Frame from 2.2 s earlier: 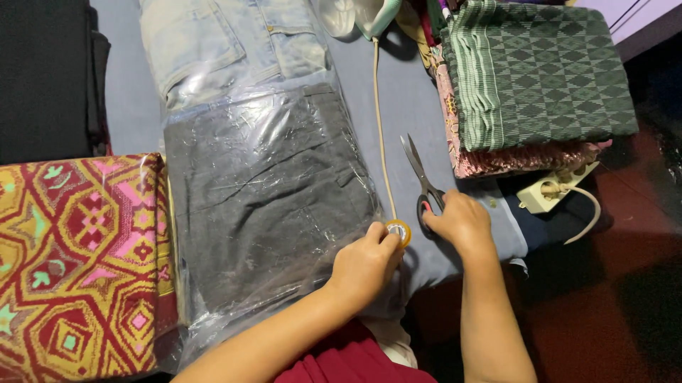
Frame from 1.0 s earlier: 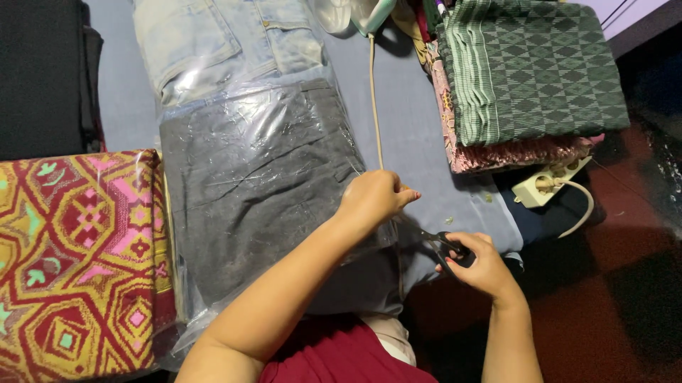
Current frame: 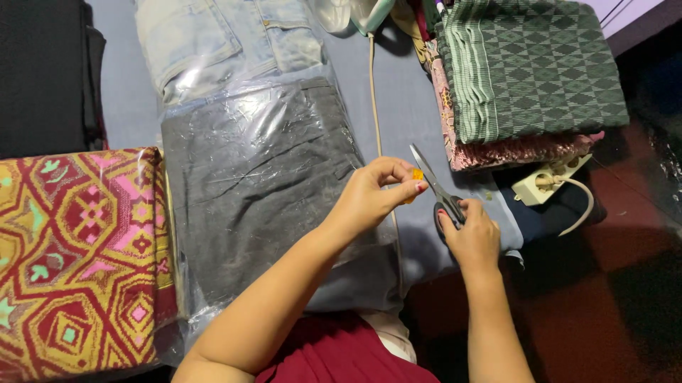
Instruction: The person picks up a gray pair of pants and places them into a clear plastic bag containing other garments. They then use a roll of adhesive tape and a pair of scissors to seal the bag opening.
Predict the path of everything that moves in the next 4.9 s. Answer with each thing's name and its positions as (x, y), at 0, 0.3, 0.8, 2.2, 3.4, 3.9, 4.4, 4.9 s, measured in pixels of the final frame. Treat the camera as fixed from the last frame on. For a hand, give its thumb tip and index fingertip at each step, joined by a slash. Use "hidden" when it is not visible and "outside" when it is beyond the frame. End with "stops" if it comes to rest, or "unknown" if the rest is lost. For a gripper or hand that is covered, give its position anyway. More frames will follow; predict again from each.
small yellow tape roll: (417, 178) (411, 181) (396, 167) (377, 220) (339, 236) (341, 246) (335, 237) (330, 239)
left hand: (418, 186)/(408, 188) (413, 191)/(404, 195) (399, 163)/(395, 172) (357, 229)/(357, 212) (333, 259)/(322, 224) (336, 262)/(325, 231) (335, 261)/(319, 219) (334, 260)/(320, 220)
right hand: (442, 214)/(462, 205) (404, 221)/(409, 200) (385, 240)/(385, 214) (397, 228)/(381, 196) (350, 247)/(345, 210) (355, 244)/(348, 223) (347, 251)/(334, 212) (343, 246)/(340, 222)

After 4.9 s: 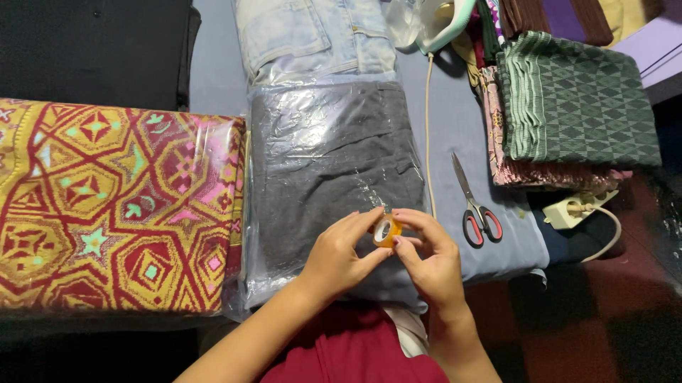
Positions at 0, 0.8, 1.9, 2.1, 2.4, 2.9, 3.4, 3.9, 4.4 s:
small yellow tape roll: (387, 231) (388, 235) (390, 235) (389, 234) (390, 235) (385, 246) (384, 251) (383, 248) (378, 237)
left hand: (389, 250)/(382, 211) (377, 237)/(385, 210) (376, 237)/(383, 216) (376, 235)/(383, 216) (375, 236)/(382, 216) (376, 242)/(384, 214) (380, 245)/(390, 234) (376, 242)/(383, 228) (373, 232)/(385, 227)
right hand: (396, 239)/(397, 217) (401, 240)/(395, 233) (409, 234)/(399, 230) (403, 238)/(397, 228) (408, 232)/(397, 228) (405, 247)/(402, 240) (400, 242)/(401, 239) (402, 243)/(401, 238) (397, 245)/(400, 227)

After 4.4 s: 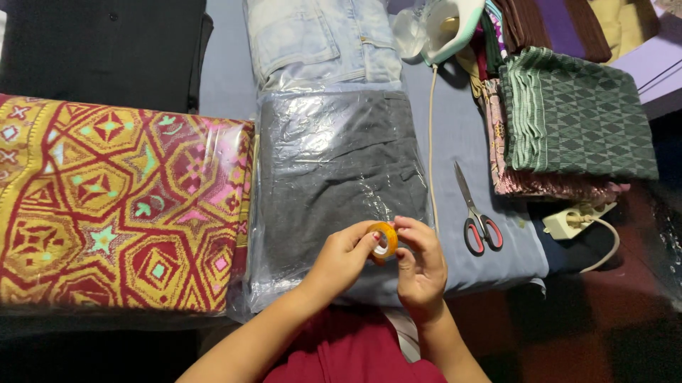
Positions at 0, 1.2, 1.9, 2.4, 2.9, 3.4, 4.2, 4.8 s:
small yellow tape roll: (382, 240) (354, 273) (307, 231) (321, 224) (354, 218) (331, 238) (303, 239) (311, 242)
clear plastic bag with gray pants: (341, 185) (341, 179) (338, 178) (345, 181) (363, 171) (366, 166) stops
left hand: (377, 235)/(388, 231) (269, 280)/(256, 279) (293, 279)/(274, 287) (281, 281)/(259, 297) (314, 244)/(289, 222) (304, 227)/(303, 227) (300, 221)/(297, 219) (302, 230)/(296, 218)
right hand: (400, 248)/(404, 230) (352, 289)/(358, 293) (302, 262)/(303, 248) (309, 255)/(314, 241) (345, 244)/(351, 234) (335, 259)/(335, 244) (309, 251)/(309, 234) (320, 254)/(320, 240)

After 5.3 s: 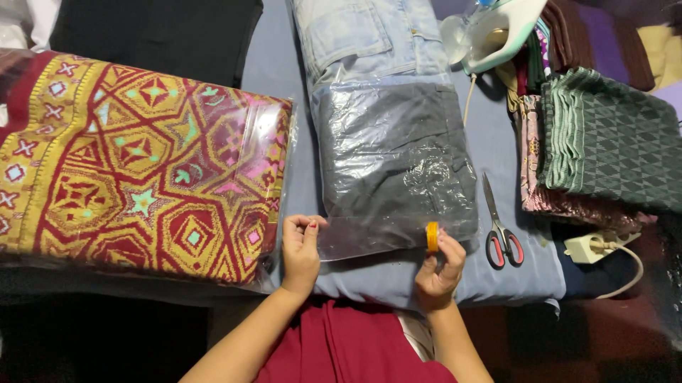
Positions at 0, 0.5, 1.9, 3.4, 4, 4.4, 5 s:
small yellow tape roll: (433, 237) (429, 220) (438, 212) (432, 210) hidden hidden (432, 232)
left hand: (313, 224)/(311, 223) (381, 250)/(381, 236) (416, 216)/(422, 200) (415, 218)/(417, 199) (415, 217)/(418, 200) (419, 212)/(413, 202) (418, 208)/(414, 200)
right hand: (429, 252)/(440, 241) (428, 233)/(436, 222) (432, 216)/(433, 208) (428, 220)/(436, 207) (427, 228)/(426, 221) (418, 228)/(418, 218) (432, 235)/(446, 212)

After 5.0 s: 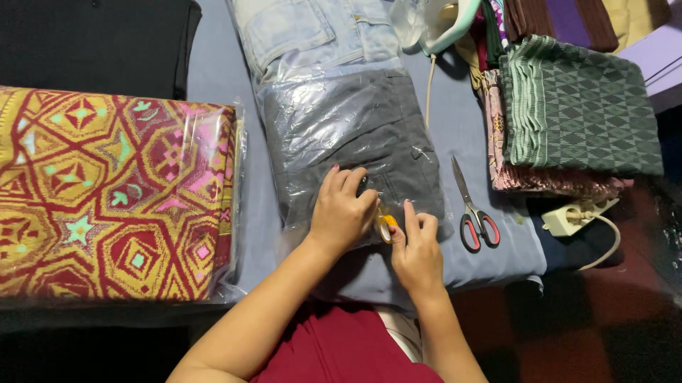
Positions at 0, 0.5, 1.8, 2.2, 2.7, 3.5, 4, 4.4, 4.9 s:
small yellow tape roll: (387, 227) (388, 231) (388, 231) (388, 231) (387, 234) (391, 236) (383, 242) (320, 234) (300, 227)
scissors with black and red handles: (469, 205) (469, 205) (469, 203) (468, 205) (485, 219) (455, 222) (449, 228) (492, 217) (478, 219)
left hand: (376, 203)/(370, 195) (378, 208)/(372, 193) (362, 202)/(368, 183) (401, 265)/(377, 248) (393, 251)/(387, 241) (395, 250)/(391, 248) (387, 255)/(379, 253) (329, 252)/(322, 247) (301, 240)/(303, 236)
right hand: (395, 228)/(408, 203) (423, 216)/(415, 201) (470, 215)/(470, 204) (472, 237)/(489, 226) (493, 247)/(492, 228) (479, 224)/(471, 230) (474, 238)/(461, 231) (499, 243)/(506, 228) (484, 239)/(497, 231)

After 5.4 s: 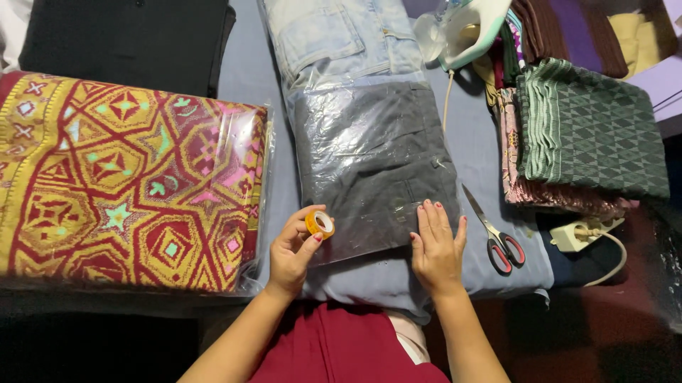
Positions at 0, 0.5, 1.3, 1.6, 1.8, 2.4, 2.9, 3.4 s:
small yellow tape roll: (320, 223) (319, 221) (323, 223) (336, 238) (339, 243) (345, 257) (352, 262) (352, 265)
left hand: (319, 235)/(323, 231) (317, 231)/(322, 227) (324, 236)/(319, 222) (339, 255)/(317, 219) (332, 248)/(320, 220) (333, 242)/(331, 235) (344, 265)/(348, 250) (341, 264)/(345, 261)
right hand: (415, 233)/(420, 209) (397, 234)/(399, 214) (368, 248)/(368, 231) (342, 251)/(342, 238) (343, 253)/(345, 246) (350, 263)/(351, 259) (355, 266)/(357, 262) (360, 264)/(358, 266)

